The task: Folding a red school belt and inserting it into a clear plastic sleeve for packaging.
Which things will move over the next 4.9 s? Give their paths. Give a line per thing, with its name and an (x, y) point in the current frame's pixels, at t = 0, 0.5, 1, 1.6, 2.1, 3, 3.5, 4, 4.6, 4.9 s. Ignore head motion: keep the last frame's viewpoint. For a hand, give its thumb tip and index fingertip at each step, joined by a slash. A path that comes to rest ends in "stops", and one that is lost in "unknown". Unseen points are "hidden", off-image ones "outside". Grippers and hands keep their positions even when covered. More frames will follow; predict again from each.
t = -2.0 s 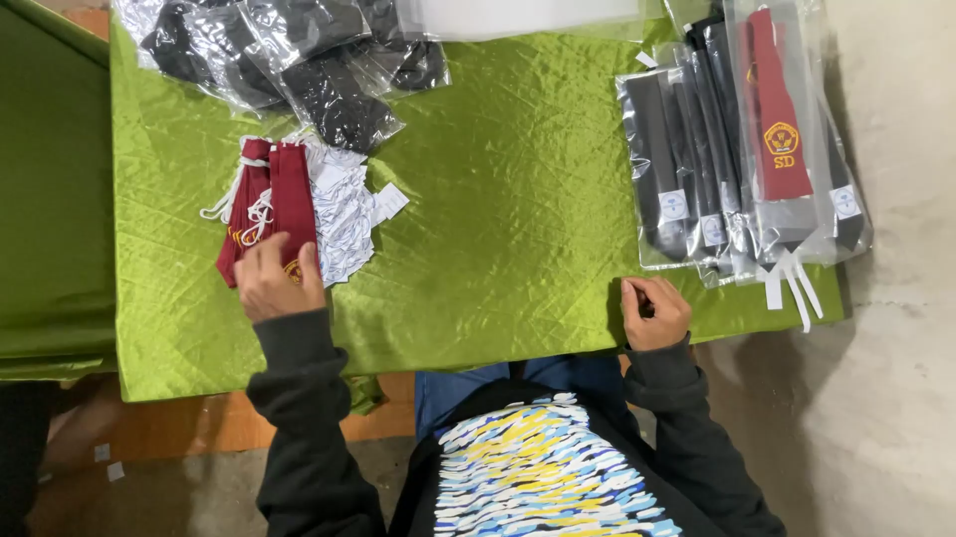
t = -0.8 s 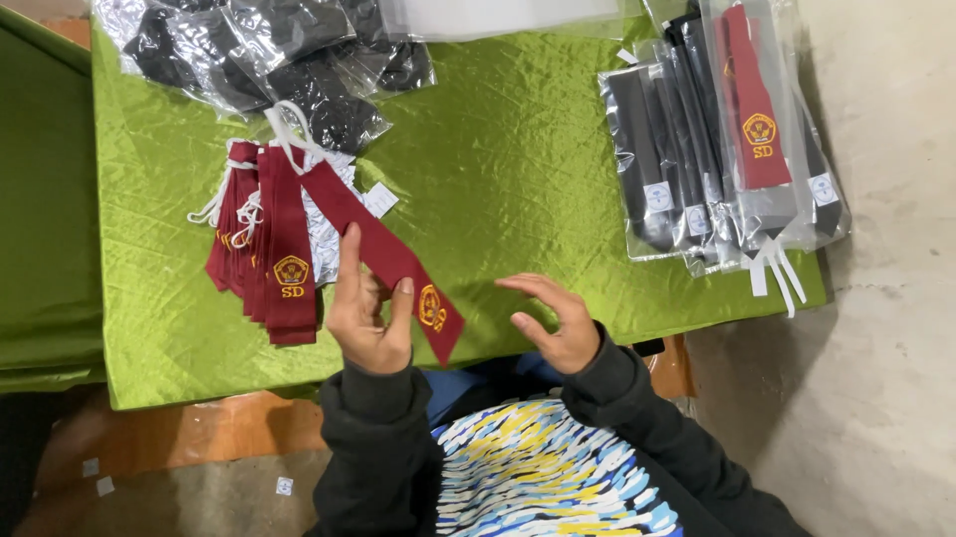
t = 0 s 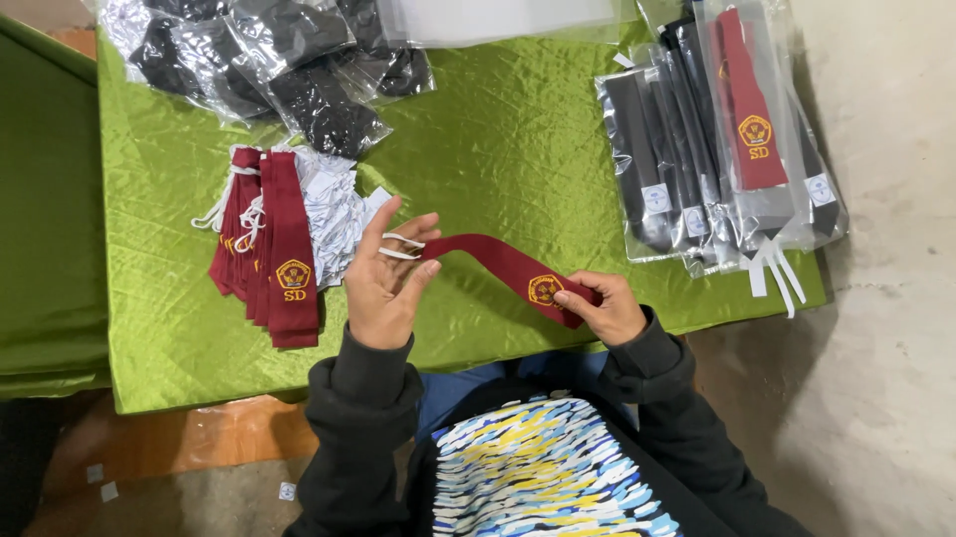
red school tie with yellow SD emblem and white cord: (500, 260) (514, 276) (549, 284) (534, 289) (525, 204) (534, 210) (509, 202) (510, 201) (524, 196) (516, 198)
left hand: (440, 264)/(393, 200) (460, 250)/(442, 226) (536, 300)/(535, 295) (495, 253)/(499, 233) (443, 188)/(441, 177) (464, 193)/(466, 184) (429, 199)/(428, 188) (434, 202)/(433, 189) (446, 204)/(449, 208) (424, 225)/(435, 219)
right hand: (554, 292)/(554, 297) (555, 297)/(555, 300) (542, 337)/(551, 232) (526, 301)/(536, 337) (561, 194)/(571, 200) (548, 210)/(555, 213) (584, 171)/(579, 155) (570, 201)/(568, 174) (598, 203)/(592, 199) (564, 195)/(557, 188)

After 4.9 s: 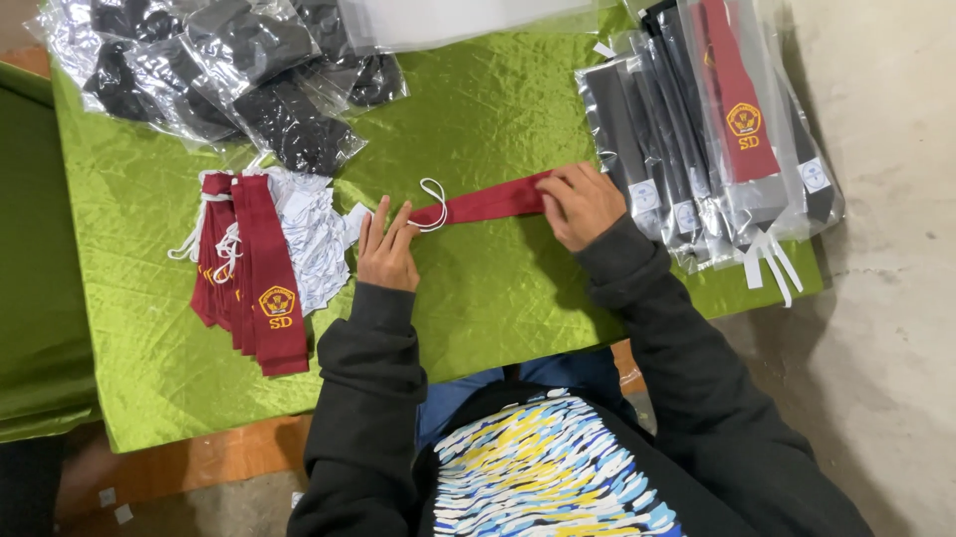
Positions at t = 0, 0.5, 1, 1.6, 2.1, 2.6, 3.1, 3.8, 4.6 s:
right hand: (547, 194)/(540, 188) (439, 188)/(430, 188) (487, 198)/(488, 194) (487, 206)/(489, 201) (480, 199)/(489, 199) (486, 200)/(490, 199) (488, 196)/(489, 197) (490, 239)/(500, 193) (499, 240)/(498, 196)

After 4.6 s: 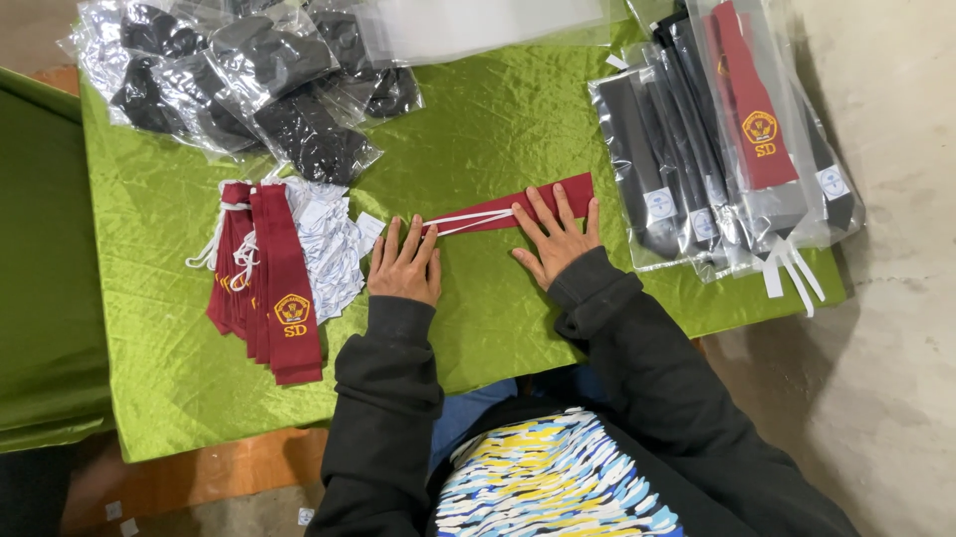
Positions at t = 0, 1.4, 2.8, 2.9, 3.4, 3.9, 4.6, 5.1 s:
red school tie with yellow SD emblem and white cord: (505, 212) (515, 207) (496, 238) (500, 240) (497, 217) (519, 231) (494, 223) (496, 221)
left hand: (434, 249)/(436, 226) (427, 238)/(442, 214) (443, 195)/(444, 188) (433, 184)/(434, 178) (424, 198)/(427, 199) (482, 200)/(493, 204) (422, 218)/(417, 235) (432, 241)/(426, 229)
right hand: (514, 250)/(513, 206) (575, 223)/(556, 201) (518, 256)/(523, 272) (532, 265)/(533, 264) (576, 198)/(581, 174) (527, 241)/(523, 236) (513, 216)/(518, 188) (592, 229)/(593, 216)

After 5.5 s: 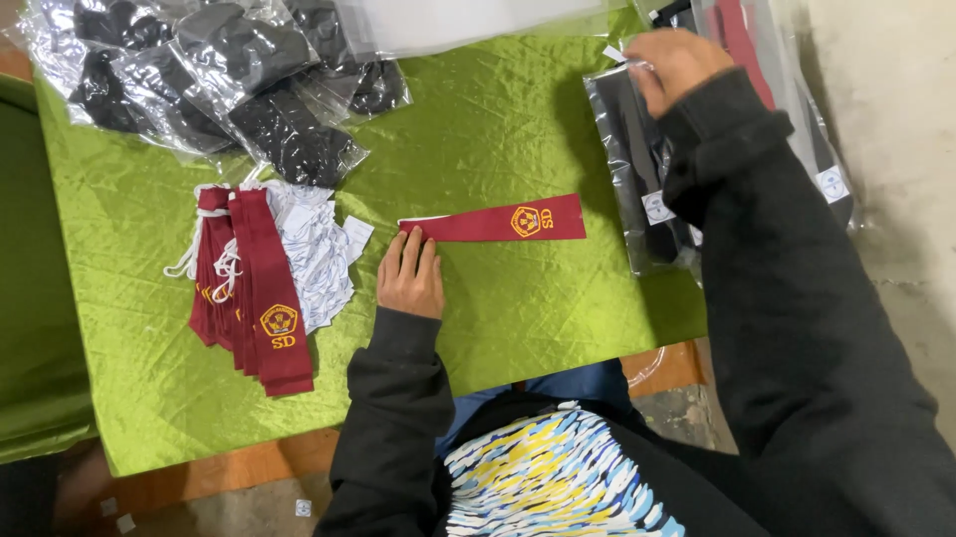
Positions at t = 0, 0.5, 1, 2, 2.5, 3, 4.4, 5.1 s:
red school tie with yellow SD emblem and white cord: (490, 224) (494, 224) (493, 226) (491, 223) (531, 234) (496, 304) (474, 305) (471, 299)
clear plastic sleeve: hidden hidden (484, 24) (431, 136) (431, 136) (431, 136) (444, 132) (467, 123)
left hand: (433, 255)/(429, 241) (432, 256)/(429, 242) (432, 258)/(429, 243) (412, 228)/(403, 234) (490, 288)/(483, 286) (505, 307)/(516, 277) (430, 198)/(419, 205) (439, 183)/(436, 196)
right hand: (637, 65)/(629, 54) (596, 53)/(592, 30) (593, 65)/(594, 44) (531, 214)/(531, 200) (476, 294)/(472, 276) (487, 285)/(486, 280) (473, 227)/(483, 226) (470, 217)/(474, 227)

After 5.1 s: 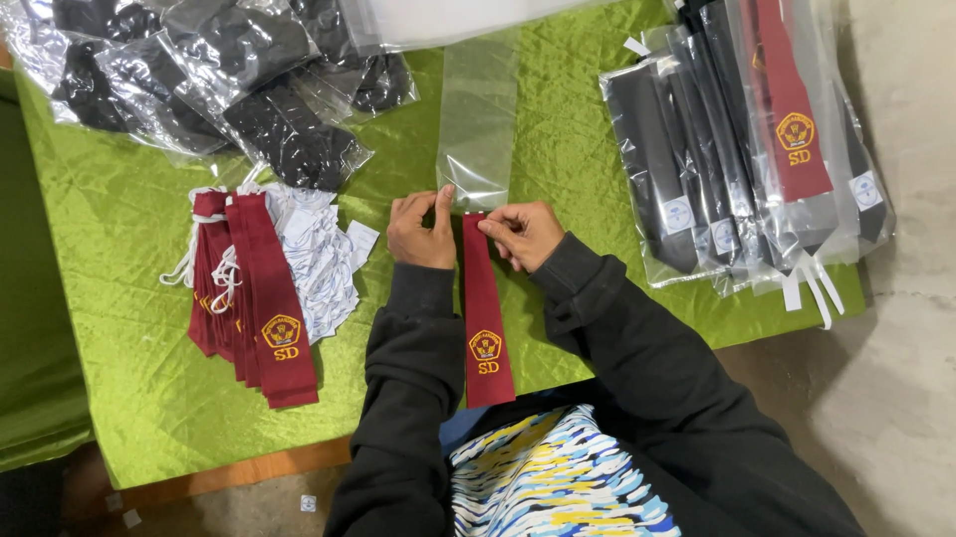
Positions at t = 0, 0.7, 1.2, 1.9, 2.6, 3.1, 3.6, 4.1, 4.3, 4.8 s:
red school tie with yellow SD emblem and white cord: (482, 309) (484, 310) (484, 300) (484, 299) (486, 296) (488, 295) (487, 297) (491, 277) (492, 273) (494, 270)
clear plastic sleeve: (478, 122) (478, 121) (461, 119) (467, 119) (469, 131) (480, 142) (478, 143) (464, 152) stops
left hand: (449, 188)/(446, 201) (453, 189)/(445, 205) (454, 190)/(448, 205) (455, 188)/(447, 202) (466, 213)/(454, 213) (463, 235)/(433, 183) (456, 236)/(428, 189) (463, 261)/(441, 216) (470, 269)/(450, 224) (456, 274)/(442, 229)
right hand: (482, 223)/(485, 233) (476, 231)/(480, 242) (489, 211)/(490, 226) (491, 212)/(491, 224) (513, 252)/(527, 261) (486, 398)/(478, 363) (464, 408)/(474, 369) (494, 368)/(479, 342) (497, 359)/(484, 331) (489, 361)/(488, 330)

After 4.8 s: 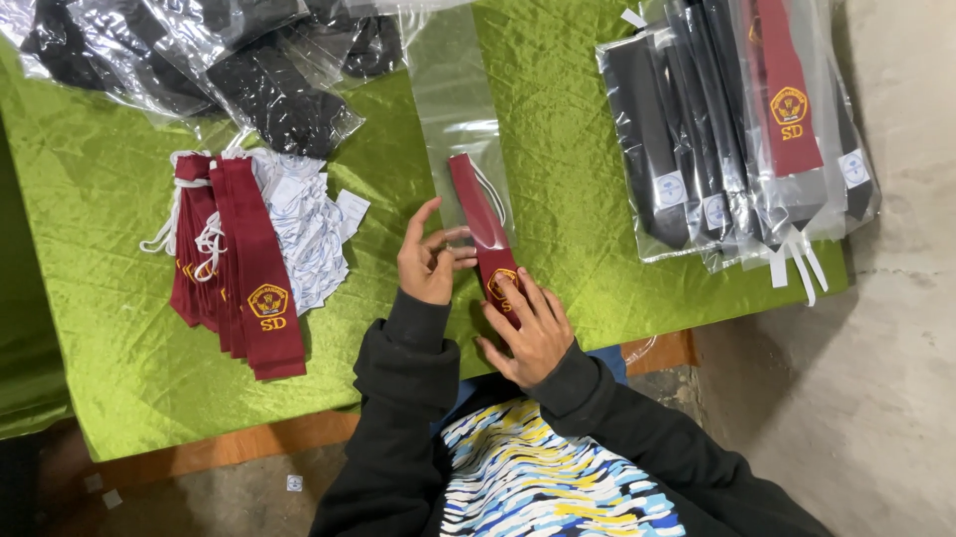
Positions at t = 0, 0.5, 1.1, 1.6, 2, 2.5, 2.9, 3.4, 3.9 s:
red school tie with yellow SD emblem and white cord: (488, 243) (490, 239) (489, 239) (479, 225) (479, 222) (478, 203) (479, 204) (478, 198) (474, 194)
clear plastic sleeve: (456, 125) (458, 126) (457, 123) (459, 131) (455, 131) (456, 138) (460, 146) (462, 165) (458, 163)
left hand: (449, 248)/(435, 201) (470, 248)/(461, 219) (478, 248)/(455, 217) (463, 242)/(455, 234) (461, 245)/(450, 231) (451, 244)/(444, 228) (454, 247)/(445, 224) (476, 268)/(472, 234) (479, 274)/(457, 249)
right hand: (482, 335)/(482, 303) (509, 342)/(480, 322) (512, 308)/(511, 309) (491, 305)/(491, 304) (500, 313)/(487, 302) (491, 316)/(503, 295) (511, 284)/(505, 291) (514, 279)/(509, 281) (497, 303)/(498, 274)

